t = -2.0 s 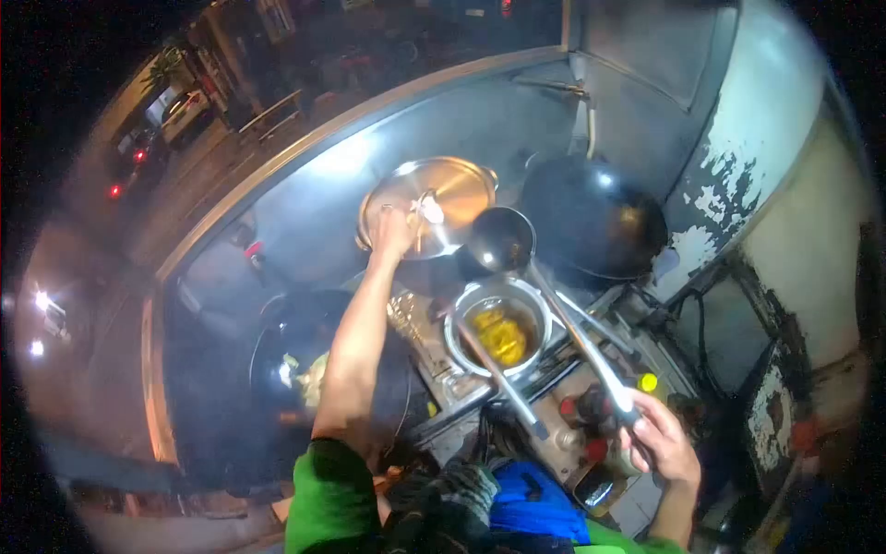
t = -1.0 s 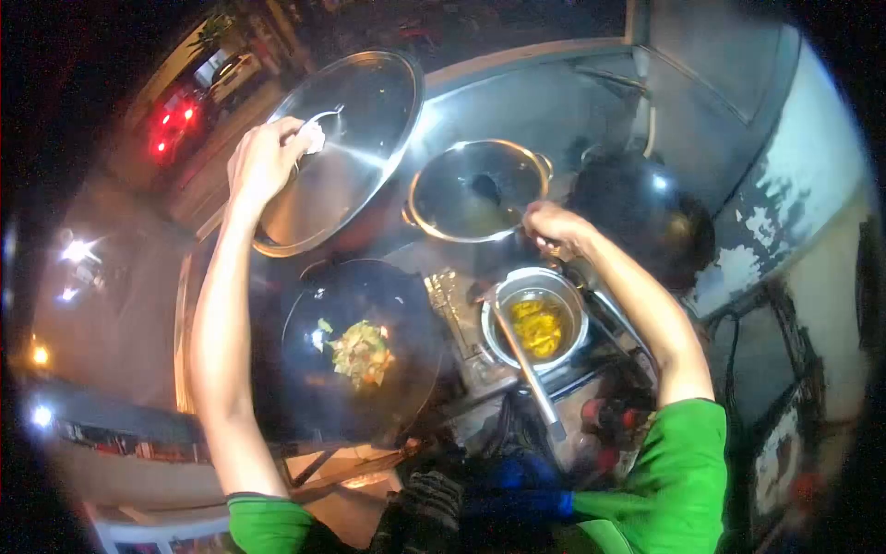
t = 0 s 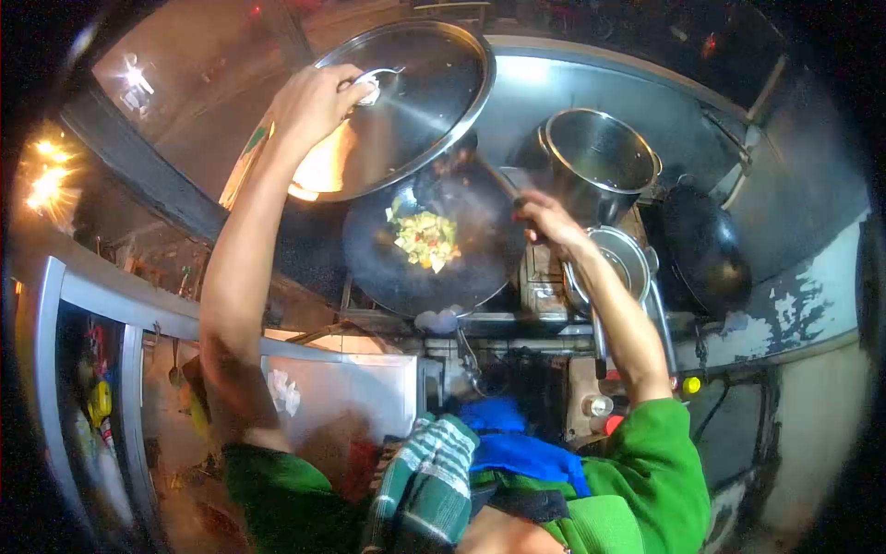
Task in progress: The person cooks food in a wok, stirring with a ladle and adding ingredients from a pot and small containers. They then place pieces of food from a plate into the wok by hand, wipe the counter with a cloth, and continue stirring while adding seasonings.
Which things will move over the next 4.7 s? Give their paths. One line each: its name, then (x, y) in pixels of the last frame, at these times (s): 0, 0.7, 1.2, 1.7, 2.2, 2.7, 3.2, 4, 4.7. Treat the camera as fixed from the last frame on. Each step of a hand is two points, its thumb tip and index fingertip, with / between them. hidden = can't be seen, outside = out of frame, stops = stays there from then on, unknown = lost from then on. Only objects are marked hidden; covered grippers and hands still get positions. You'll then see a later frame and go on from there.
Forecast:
round steel pot lid: (388, 111) (420, 104) (407, 108) (392, 117) (398, 120) (415, 121) (411, 122) (389, 126) (380, 139)
long-handled metal ladle: (498, 180) (618, 185) (612, 171) (500, 196) (454, 259) (469, 265) (574, 196) (589, 164) (451, 237)
left hand: (371, 84)/(362, 79) (409, 76)/(399, 71) (398, 84)/(389, 80) (377, 93)/(367, 88) (383, 100)/(375, 96) (400, 98)/(391, 90) (401, 101)/(392, 98) (377, 106)/(369, 103) (362, 120)/(358, 116)
right hand: (521, 211)/(515, 196) (634, 187)/(632, 192) (654, 196)/(645, 195) (517, 241)/(519, 216) (499, 290)/(478, 265) (518, 308)/(495, 277) (607, 269)/(609, 238) (625, 187)/(618, 191) (488, 267)/(471, 244)

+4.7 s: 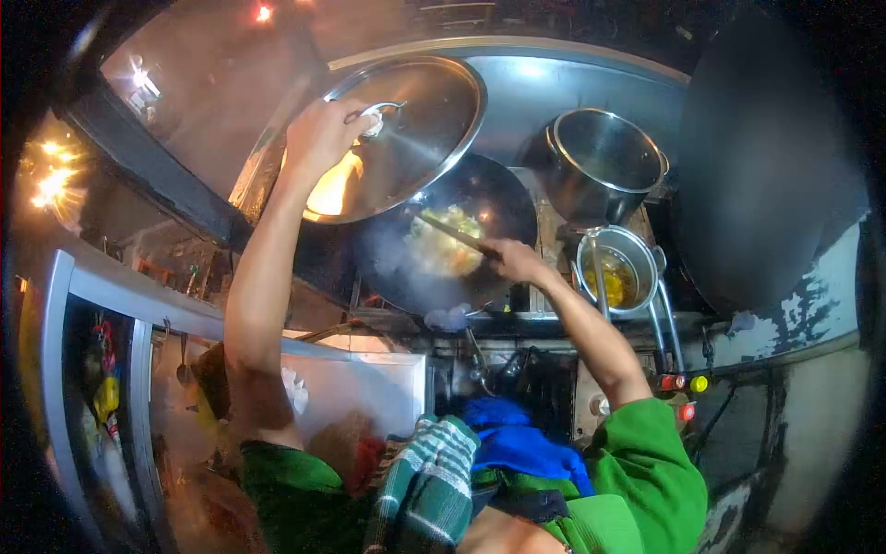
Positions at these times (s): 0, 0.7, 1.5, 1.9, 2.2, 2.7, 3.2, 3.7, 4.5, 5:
round steel pot lid: (389, 138) (523, 159) (609, 154) stops
long-handled metal ladle: (460, 235) (503, 305) (502, 307) (487, 267) (486, 302) (482, 309) stops
left hand: (371, 120)/(367, 116) (531, 144)/(526, 142) (616, 142)/(616, 128) (489, 383)/(511, 386) (530, 521)/(547, 501) outside outside (532, 502)/(532, 491) (642, 494)/(635, 482) (658, 468)/(655, 459)
right hand: (496, 266)/(479, 242) (536, 374)/(537, 344) (571, 341)/(571, 316) (526, 316)/(514, 284) (514, 359)/(504, 331) (557, 473)/(561, 452) (680, 487)/(682, 479) (687, 461)/(688, 459) (683, 481)/(683, 475) (676, 493)/(676, 488)

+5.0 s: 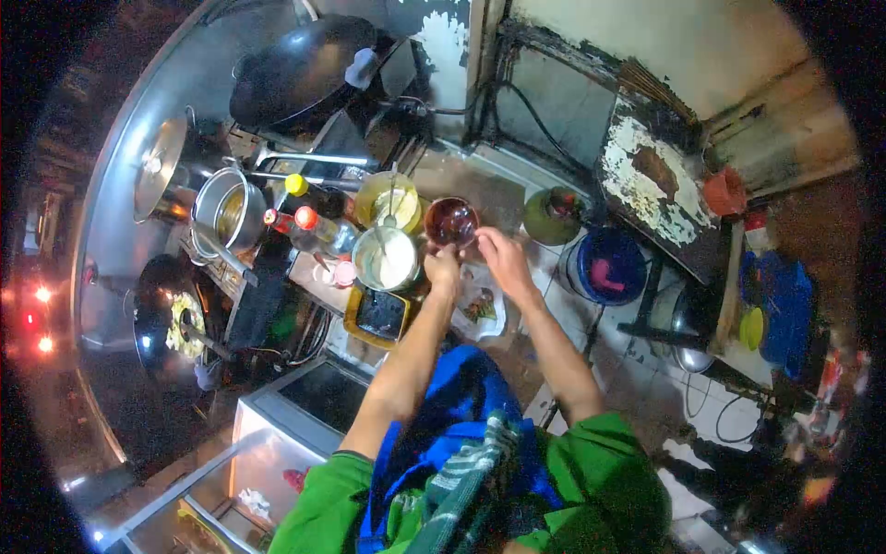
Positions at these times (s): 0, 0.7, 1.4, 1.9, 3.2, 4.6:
small reddish-brown sauce bowl: (451, 223) (326, 270) (199, 440) (248, 458) (229, 399) (433, 229)
metal sauce spoon: (468, 238) (351, 286) (122, 358) (160, 363) (190, 413) hidden
left hand: (452, 240)/(445, 237) (326, 311)/(305, 308) (208, 457)/(209, 460) (250, 476)/(253, 479) (214, 435)/(212, 431) (357, 383)/(355, 369)
right hand: (484, 239)/(480, 233) (405, 278)/(392, 275) (124, 341)/(126, 334) (158, 357)/(155, 356) (187, 401)/(181, 388) (418, 226)/(420, 209)

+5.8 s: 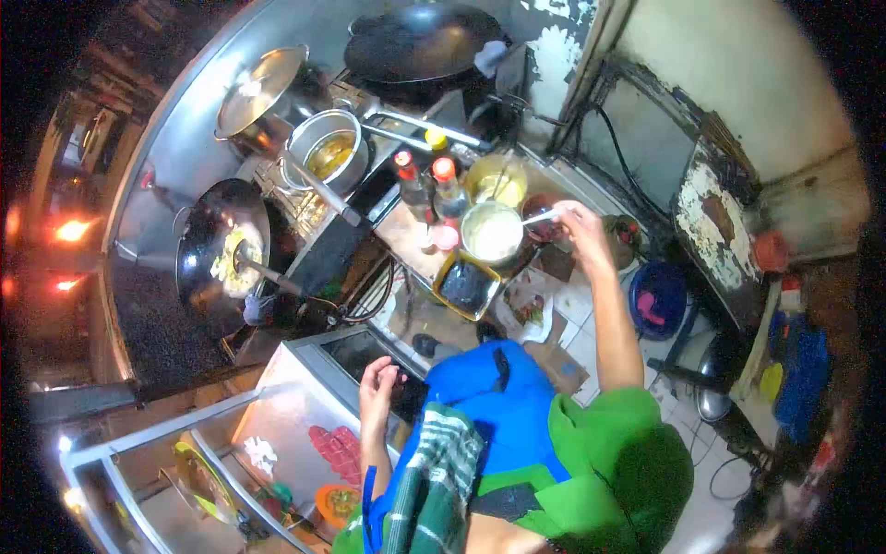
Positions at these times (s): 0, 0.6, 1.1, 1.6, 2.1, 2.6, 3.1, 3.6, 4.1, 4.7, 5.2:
metal seasoning spoon: (534, 219) (296, 215) (235, 233) (511, 233) (501, 242) stops
small open seasoning jar: (427, 237) (427, 237) (427, 237) (427, 237) (423, 239) (335, 289) (233, 326) (229, 320) (392, 249) (410, 237) (410, 237)
tiny spice spoon: hidden hidden hidden hidden hidden (342, 275) (251, 285) (237, 275) (416, 228) (416, 228) hidden
white seasoning shaker: (444, 241) (444, 241) (444, 241) (444, 241) (444, 241) hidden hidden hidden hidden hidden (418, 261)
red shaker cap: (446, 237) (446, 237) (446, 237) (446, 237) (446, 237) hidden hidden hidden hidden hidden (419, 252)
left hand: (391, 369)/(389, 359) (344, 415)/(335, 411) (332, 450)/(328, 449) (379, 321)/(371, 306) (425, 247)/(416, 227) (345, 299)/(321, 273) (242, 327)/(218, 323) (237, 324)/(213, 317) (403, 257)/(381, 237) (409, 269)/(399, 256) (427, 280)/(404, 244)
right hand: (560, 210)/(554, 206) (312, 181)/(310, 180) (237, 213)/(240, 209) (530, 223)/(532, 214) (467, 280)/(466, 267) (325, 287)/(322, 280) (226, 271)/(231, 276) (203, 278)/(209, 278) (435, 241)/(435, 235) (434, 248)/(430, 238) (417, 263)/(418, 242)

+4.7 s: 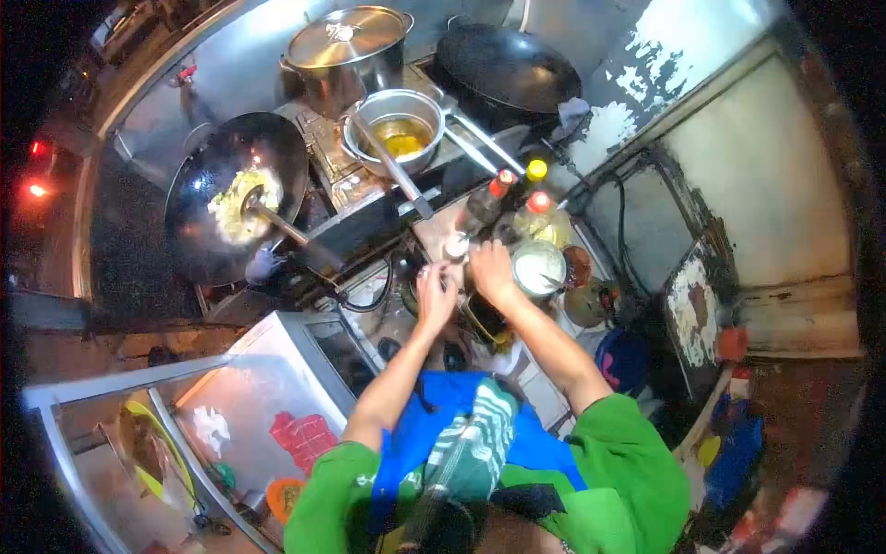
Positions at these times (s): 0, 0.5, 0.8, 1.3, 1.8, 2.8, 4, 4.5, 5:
white seasoning shaker: hidden (468, 274) (371, 273) (169, 200) (164, 189) (178, 184) (470, 275) (484, 269) (484, 269)
red shaker cap: hidden (474, 266) (465, 258) (447, 274) (433, 272) (408, 282) (474, 268) (486, 263) (486, 263)
left hand: (452, 277)/(445, 262) (477, 294)/(467, 254) (401, 283)/(359, 254) (173, 207)/(179, 182) (168, 198)/(166, 177) (186, 189)/(172, 174) (478, 287)/(464, 262) (440, 302)/(439, 290) (295, 430)/(282, 428)
right hand: (480, 265)/(480, 255) (474, 276)/(480, 256) (456, 277)/(458, 239) (442, 293)/(444, 258) (424, 294)/(432, 257) (404, 303)/(414, 266) (566, 330)/(578, 296) (496, 336)/(491, 299) (313, 263)/(292, 237)

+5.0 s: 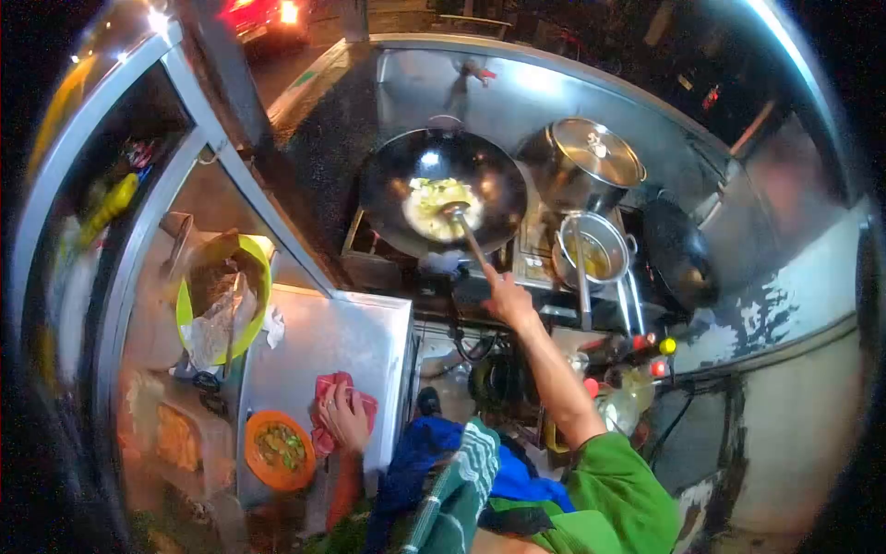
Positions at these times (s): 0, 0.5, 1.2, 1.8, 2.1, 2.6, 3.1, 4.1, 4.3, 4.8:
long-handled metal ladle: (476, 253) (471, 218) (465, 219) (481, 224) (499, 226) (471, 222) (497, 226) (516, 237) (516, 237) hidden
yellow plate of fried food pieces: (69, 111) (69, 111) (69, 111) (69, 111) (69, 111) (69, 111) hidden (283, 3) (413, 171) (418, 272)
left hand: (357, 395)/(347, 384) (350, 394)/(344, 394) (351, 389)/(350, 390) (72, 365)/(46, 338) unknown
right hand: (488, 297)/(489, 267) (484, 235)/(482, 230) (496, 255)/(485, 234) (521, 252)/(509, 232) (518, 244)/(520, 225) (515, 247)/(501, 226) (528, 246)/(515, 229) (528, 194)/(503, 171) (572, 167)/(499, 156) (484, 259)/(467, 237)

